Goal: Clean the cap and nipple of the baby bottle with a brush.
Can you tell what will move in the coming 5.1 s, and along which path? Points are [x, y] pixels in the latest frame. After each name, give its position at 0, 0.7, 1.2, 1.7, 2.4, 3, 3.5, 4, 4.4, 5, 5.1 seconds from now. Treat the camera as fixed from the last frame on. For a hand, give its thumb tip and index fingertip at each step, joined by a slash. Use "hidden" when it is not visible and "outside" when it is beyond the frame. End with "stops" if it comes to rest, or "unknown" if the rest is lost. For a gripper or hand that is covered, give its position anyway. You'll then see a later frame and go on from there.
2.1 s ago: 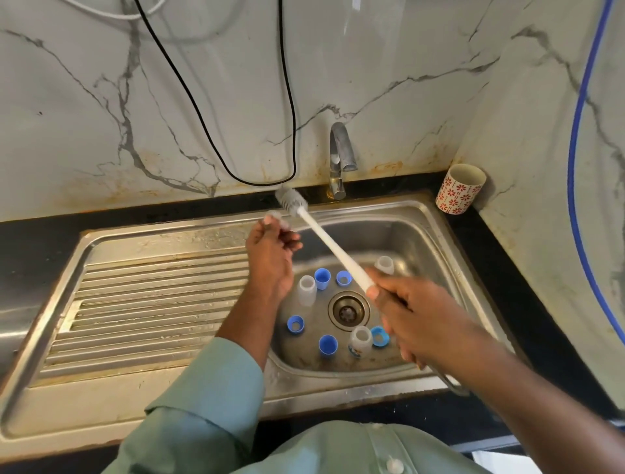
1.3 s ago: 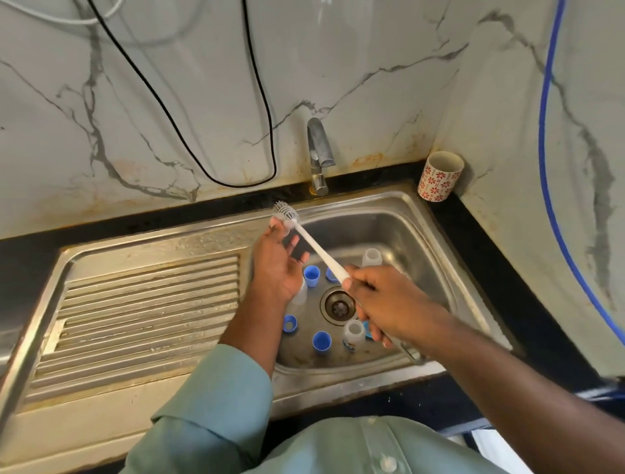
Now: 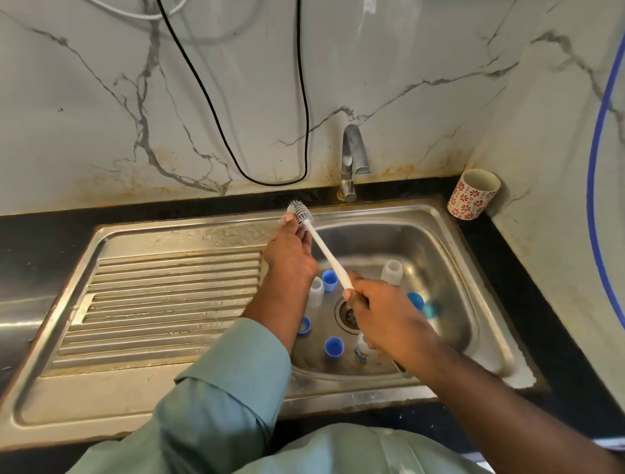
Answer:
white and grey bottle brush: [345, 281] [362, 304] [361, 303] [352, 298] [357, 297] [352, 317] [379, 312] [391, 298] [408, 294] [409, 300] [405, 303]
clear bottle nipple: [292, 213] [290, 230] [289, 226] [284, 232] [280, 241] [273, 226] hidden hidden hidden [330, 260] [313, 260]
left hand: [298, 216]/[298, 214] [294, 225]/[296, 222] [284, 224]/[297, 228] [269, 211]/[285, 222] [267, 225]/[283, 236] [267, 221]/[277, 224] [329, 314]/[317, 293] [313, 323]/[310, 321] [358, 292]/[361, 300] [328, 255]/[329, 254] [306, 252]/[312, 252]
right hand: [350, 289]/[345, 301] [366, 314]/[357, 304] [362, 308]/[358, 317] [355, 303]/[353, 317] [361, 302]/[356, 312] [357, 319]/[355, 336] [382, 320]/[374, 313] [394, 304]/[390, 291] [410, 298]/[406, 287] [416, 308]/[406, 285] [411, 313]/[401, 286]

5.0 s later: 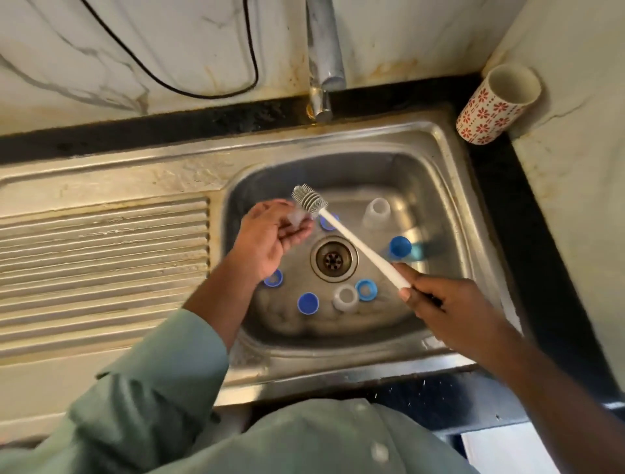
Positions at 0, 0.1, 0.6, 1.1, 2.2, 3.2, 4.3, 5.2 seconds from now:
white and grey bottle brush: [395, 278] [389, 288] [365, 292] [352, 294] [361, 299] [365, 311] [332, 318] [294, 312]
clear bottle nipple: [296, 215] [272, 216] [249, 230] [239, 211] [211, 206] [194, 222] [190, 201] [190, 189]
left hand: [293, 207]/[294, 206] [262, 206]/[271, 205] [251, 210]/[248, 209] [241, 201]/[225, 185] [191, 168]/[210, 195] [168, 176]/[189, 205] [177, 196]/[203, 166] [190, 181]/[213, 166]
right hand: [403, 288]/[393, 258] [396, 299]/[386, 267] [421, 356]/[379, 305] [368, 365]/[349, 311] [387, 302]/[389, 316] [377, 335]/[403, 327] [339, 339]/[320, 301] [302, 336]/[293, 319]

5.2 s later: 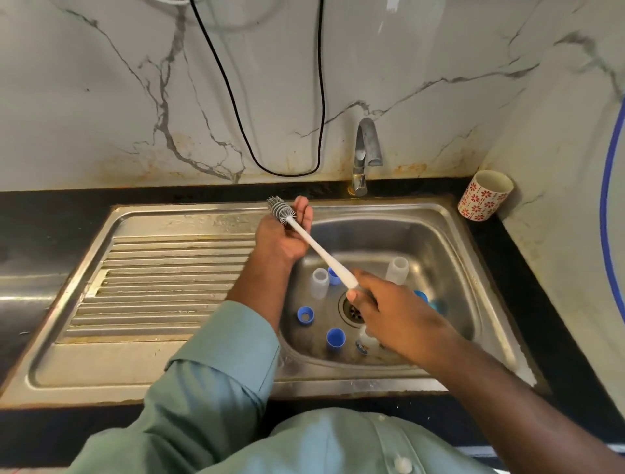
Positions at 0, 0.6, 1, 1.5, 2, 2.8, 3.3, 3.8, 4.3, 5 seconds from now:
white and grey bottle brush: [348, 279] [343, 283] [347, 260] [354, 258] [362, 257] [378, 270] [354, 280] [356, 276] [382, 277] [361, 284]
clear bottle nipple: [280, 214] [271, 215] [287, 203] [301, 208] [310, 209] [297, 224] [290, 217] [298, 210] [296, 207] [299, 220]
left hand: [280, 210]/[298, 201] [269, 205]/[288, 199] [280, 191]/[299, 185] [303, 204]/[320, 199] [315, 205]/[330, 201] [289, 207]/[307, 214] [280, 212]/[294, 211] [288, 201]/[292, 196] [297, 204]/[294, 203] [302, 227]/[299, 219]
right hand: [353, 291]/[345, 288] [350, 282]/[346, 280] [349, 269]/[344, 247] [358, 266]/[354, 242] [365, 265]/[362, 241] [383, 280]/[373, 265] [358, 287]/[350, 289] [359, 280]/[349, 292] [383, 287]/[370, 282] [361, 293]/[352, 288]

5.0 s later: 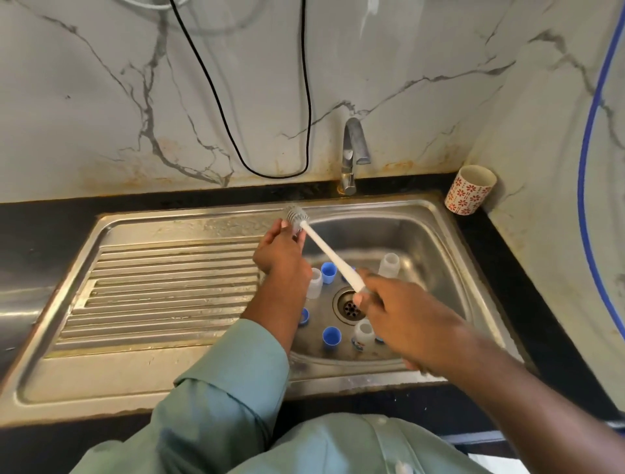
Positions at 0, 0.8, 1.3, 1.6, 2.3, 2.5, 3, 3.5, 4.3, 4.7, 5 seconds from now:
white and grey bottle brush: [354, 281] [353, 271] [304, 259] [283, 274] [271, 278] [268, 287] [289, 293] [384, 279] [408, 279] [405, 278] [431, 279]
clear bottle nipple: [290, 221] [295, 223] [278, 205] [271, 217] [265, 223] [265, 226] [272, 223] [310, 225] [318, 242] [341, 239] [355, 251]
left hand: [293, 227]/[290, 220] [296, 227]/[290, 220] [264, 211]/[268, 209] [257, 220]/[262, 218] [252, 210]/[261, 215] [257, 205]/[259, 209] [273, 220]/[272, 211] [307, 220]/[307, 212] [326, 240]/[320, 230] [341, 235]/[345, 228] [358, 241]/[359, 240]
right hand: [355, 289]/[346, 285] [356, 277]/[347, 285] [306, 266]/[299, 276] [284, 282]/[281, 291] [269, 286]/[264, 288] [268, 288]/[257, 287] [292, 290]/[283, 289] [388, 278]/[378, 274] [411, 282]/[402, 266] [413, 286]/[401, 277] [434, 286]/[426, 279]

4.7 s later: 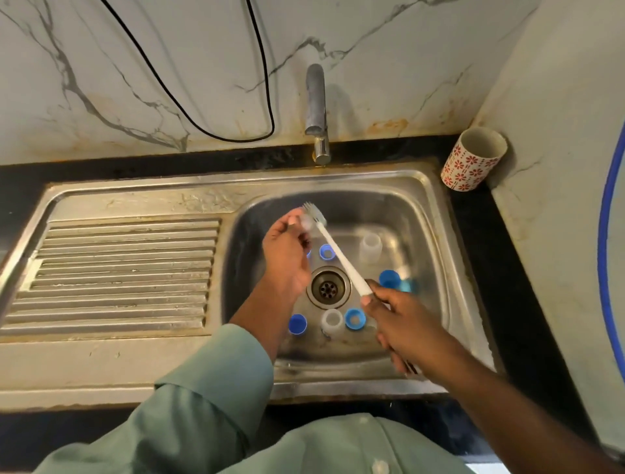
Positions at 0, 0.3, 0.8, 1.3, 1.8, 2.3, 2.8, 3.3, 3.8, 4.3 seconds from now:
white and grey bottle brush: [360, 284] [399, 281] [411, 271] [400, 280] [376, 287] [364, 288] [316, 295] [299, 300] [367, 276] [356, 302]
clear bottle nipple: [306, 222] [327, 232] [351, 237] [352, 249] stops
blue bottle cap: [308, 254] [308, 254] [308, 254] [308, 254] [290, 244] [266, 231] [239, 227] [249, 199] [275, 220] [280, 227]
left hand: [299, 222]/[304, 212] [325, 225]/[327, 223] [349, 241]/[345, 220] [332, 254]/[337, 237] [308, 248]/[307, 244] [274, 220]/[271, 222] [235, 224]/[231, 215] [243, 198]/[242, 188] [272, 214]/[270, 212] [278, 224]/[276, 215]
right hand: [367, 296]/[358, 282] [399, 291]/[395, 279] [411, 280]/[409, 267] [400, 288]/[398, 274] [377, 298]/[375, 276] [370, 304]/[361, 261] [327, 297]/[316, 288] [310, 317]/[298, 318] [377, 294]/[371, 267] [366, 316]/[360, 296]

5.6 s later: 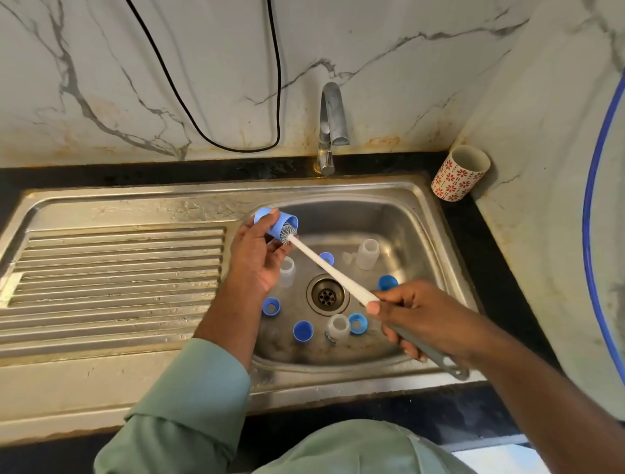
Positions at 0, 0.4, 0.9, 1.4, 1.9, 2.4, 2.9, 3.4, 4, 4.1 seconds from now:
white and grey bottle brush: [363, 295] [383, 271] [378, 283] [383, 285] [376, 296] [381, 291] [376, 295] [366, 294] [365, 302] [361, 293]
blue bottle cap: [276, 223] [281, 233] [284, 224] [292, 216] [282, 225] [292, 226] [289, 228] [284, 227] [271, 223] [287, 232]
left hand: [279, 213]/[273, 215] [284, 223]/[282, 227] [276, 213]/[282, 202] [269, 208]/[287, 206] [250, 192]/[284, 206] [283, 183]/[292, 201] [276, 174]/[293, 192] [280, 180]/[284, 190] [241, 171]/[262, 196] [248, 180]/[287, 203]
right hand: [369, 305]/[364, 317] [388, 281]/[385, 274] [379, 291]/[381, 295] [385, 295]/[380, 273] [382, 309]/[380, 301] [383, 306]/[384, 319] [383, 304]/[387, 331] [371, 305]/[373, 330] [366, 316]/[369, 336] [363, 305]/[367, 328]

